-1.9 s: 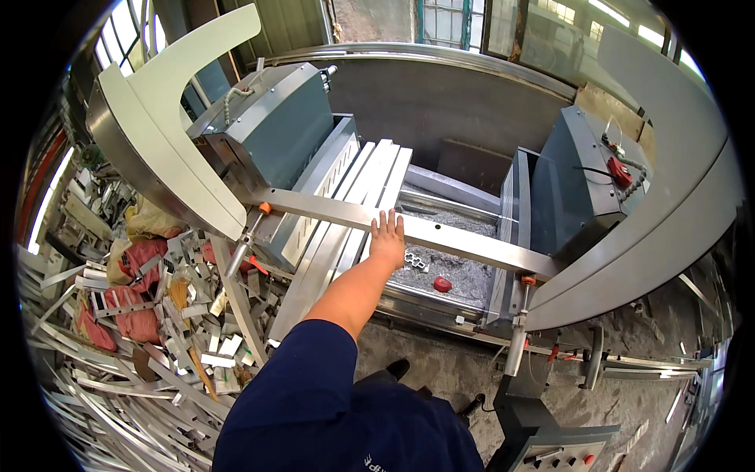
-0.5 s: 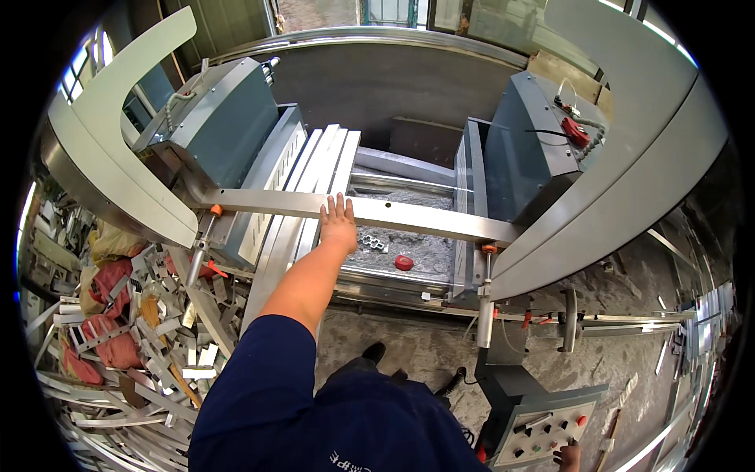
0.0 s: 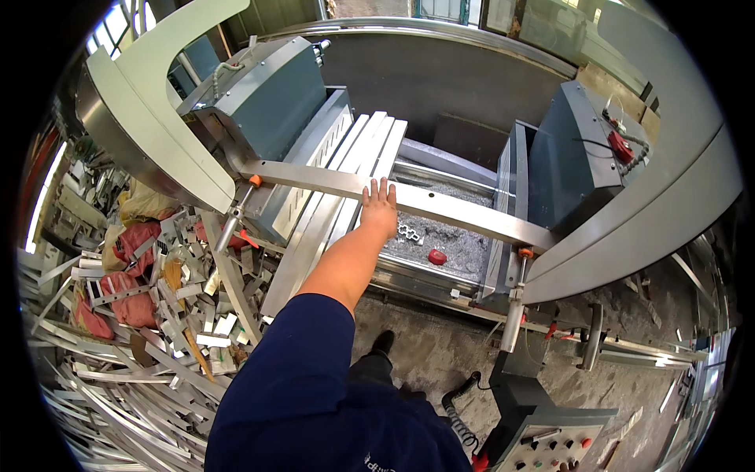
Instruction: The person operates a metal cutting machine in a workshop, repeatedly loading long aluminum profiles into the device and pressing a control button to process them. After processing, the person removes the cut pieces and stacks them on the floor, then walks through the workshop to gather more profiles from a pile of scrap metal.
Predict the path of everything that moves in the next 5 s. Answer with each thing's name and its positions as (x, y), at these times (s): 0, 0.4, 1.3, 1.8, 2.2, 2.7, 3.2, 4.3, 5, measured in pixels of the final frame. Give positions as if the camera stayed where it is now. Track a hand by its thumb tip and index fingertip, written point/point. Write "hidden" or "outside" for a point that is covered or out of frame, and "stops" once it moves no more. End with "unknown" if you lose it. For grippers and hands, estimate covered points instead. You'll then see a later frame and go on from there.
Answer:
long aluminum profile with drilled holes: (399, 196) (399, 196) (399, 196) (399, 196) (399, 196) (399, 196) (399, 196) (399, 196) (350, 186)
short aluminum offcut: hidden hidden hidden (595, 244) (594, 284) (366, 229) hidden hidden hidden
short aluminum offcut: hidden hidden (216, 163) (216, 163) (216, 163) (216, 163) (216, 163) (165, 174) hidden
right hand: (563, 467)/(571, 458) (523, 464)/(518, 471) (588, 378)/(589, 382) (591, 261)/(597, 260) (608, 281)/(608, 288) (357, 214)/(377, 211) (322, 228)/(327, 220) (434, 374)/(446, 371) (374, 180)/(366, 177)

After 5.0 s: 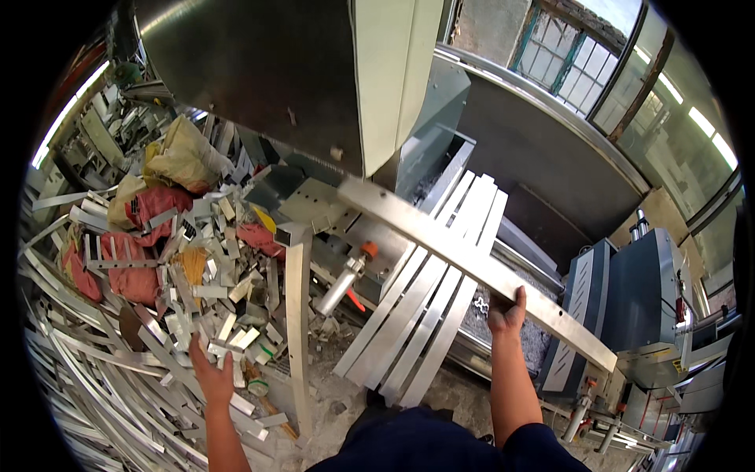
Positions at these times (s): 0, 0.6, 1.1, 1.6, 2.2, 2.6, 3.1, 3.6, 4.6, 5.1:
long aluminum profile with drilled holes: (486, 271) (432, 329) (459, 290) (460, 297) stops
long aluminum profile with drilled holes: (297, 328) (297, 328) (297, 328) (300, 322) (293, 324) (310, 390) (520, 416) (511, 457) (510, 301) (532, 309)
left hand: (228, 347)/(197, 327) (277, 428)/(250, 397) (355, 429)/(327, 413) (307, 362)/(278, 353) (296, 330)/(278, 322) (328, 398)/(307, 367) (539, 444)/(526, 415) outside/(502, 447) (481, 282)/(490, 269) (523, 322)/(540, 285)
right hand: (527, 287)/(516, 277) (438, 319)/(428, 321) (456, 300)/(463, 303) (514, 388)/(516, 392) (494, 462)/(498, 461) (485, 442)/(489, 432) (476, 452)/(472, 435) (563, 451)/(555, 440) (574, 368)/(558, 364) outside

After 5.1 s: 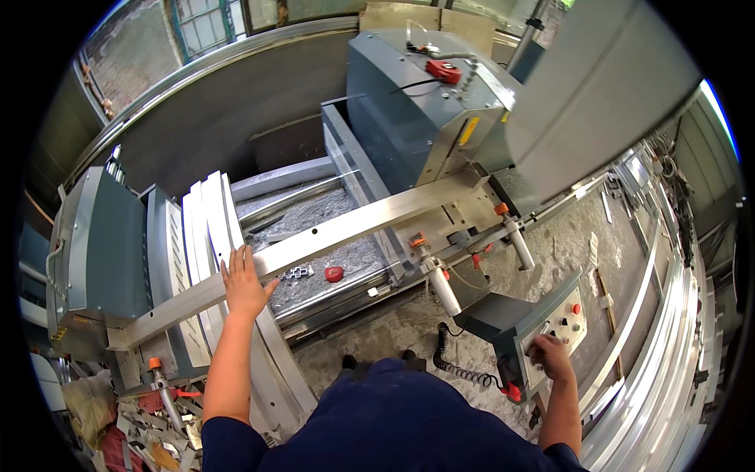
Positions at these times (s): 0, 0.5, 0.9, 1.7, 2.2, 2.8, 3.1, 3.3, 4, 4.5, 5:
long aluminum profile with drilled holes: (295, 248) (291, 247) (293, 241) (278, 253) stops
left hand: (275, 283)/(247, 247) (289, 275)/(264, 242) (286, 273)/(262, 240) (277, 278)/(257, 245) (283, 271)/(270, 243) stops
right hand: (537, 341)/(530, 345) (538, 370)/(544, 373) (552, 358)/(551, 370) (567, 327)/(570, 327) (571, 330)/(571, 330) unknown

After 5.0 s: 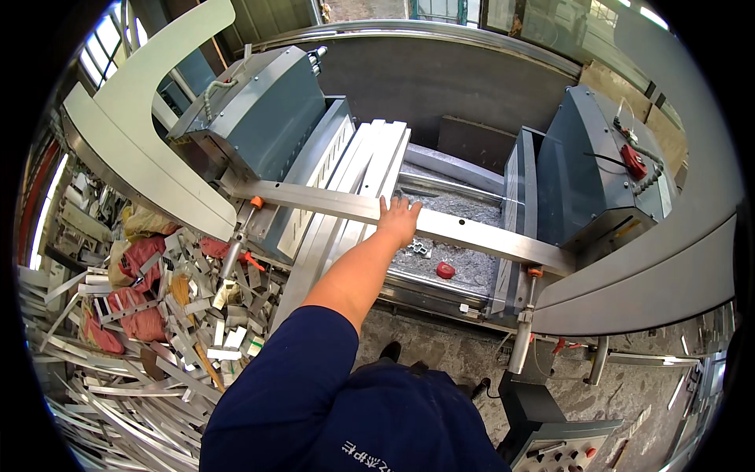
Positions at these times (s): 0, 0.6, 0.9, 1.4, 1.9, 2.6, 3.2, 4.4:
right hand: (571, 465)/(571, 465) (571, 465)/(571, 465) (570, 466)/(569, 466) (570, 467)/(571, 465) (570, 470)/(572, 466) (571, 470)/(574, 466) (554, 471)/outside (591, 403)/(598, 402)

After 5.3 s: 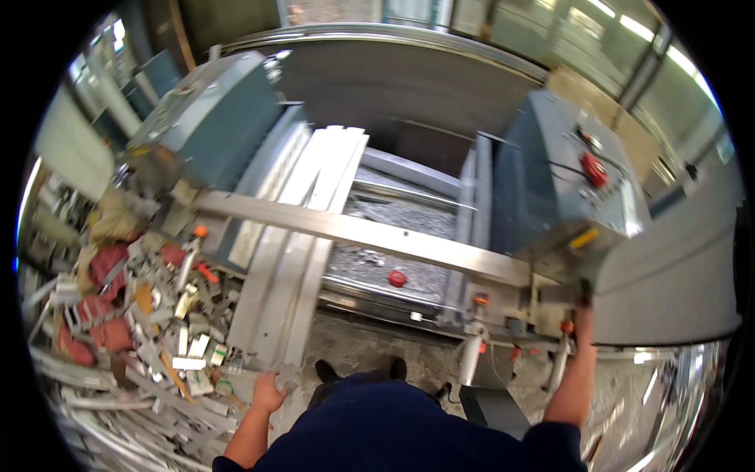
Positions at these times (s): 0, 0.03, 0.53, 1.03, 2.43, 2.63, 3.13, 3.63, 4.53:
long aluminum profile with drilled holes: (360, 232) (360, 232) (360, 232) (360, 232) (360, 232) (354, 234) (282, 283) (294, 260) (292, 245)
short aluminum offcut: (566, 294) (561, 299) (273, 245) hidden hidden hidden hidden hidden hidden
left hand: (288, 391)/(278, 375) (287, 401)/(275, 389) (281, 401)/(275, 400) (273, 442)/(274, 446) (275, 437)/(277, 441) (235, 421)/(232, 423) (132, 352)/(103, 332) (239, 394)/(217, 374) (264, 408)/(252, 413)
right hand: (579, 303)/(585, 300) (577, 303)/(582, 300) (298, 271)/(297, 251) (238, 277)/(238, 259) (241, 247)/(244, 265) (336, 225)/(323, 229) (240, 270)/(240, 268) (264, 260)/(268, 267) (277, 237)/(290, 238)

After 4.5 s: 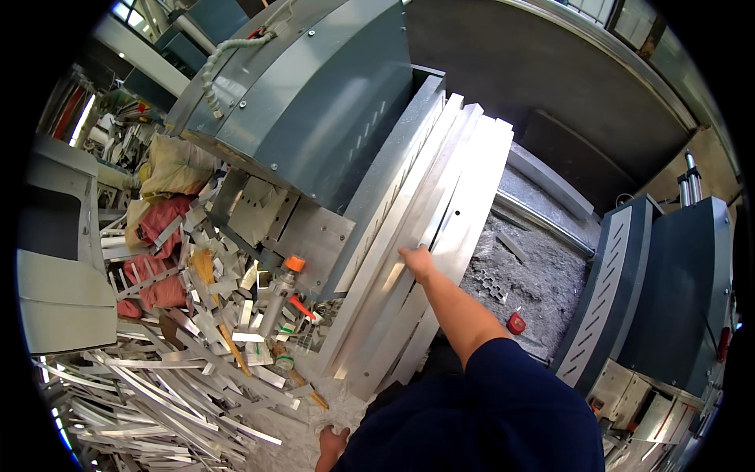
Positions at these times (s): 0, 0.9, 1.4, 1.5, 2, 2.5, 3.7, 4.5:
long aluminum profile with drilled holes: (438, 260) (438, 260) (438, 260) (437, 254) (435, 275) (375, 230) (375, 239) (375, 239)
long aluminum profile with drilled holes: (407, 242) (397, 236) (378, 230) (378, 230) (378, 230) hidden hidden hidden
long plain aluminum profile: (434, 315) (434, 315) (434, 315) (434, 315) (434, 315) (434, 315) (435, 283) (409, 268)
left hand: (348, 429)/(331, 426) (336, 399)/(314, 381) (334, 394)/(309, 375) (340, 407)/(316, 388) (350, 407)/(324, 387) (308, 387)/(283, 372) (360, 419)/(336, 399) (362, 395)/(341, 385)
right hand: (401, 248)/(414, 248) (394, 239)/(405, 249) (414, 252)/(436, 241) (427, 263)/(462, 252) (425, 277)/(436, 275) (369, 237)/(396, 217) (426, 287)/(424, 286) (410, 286)/(422, 268)

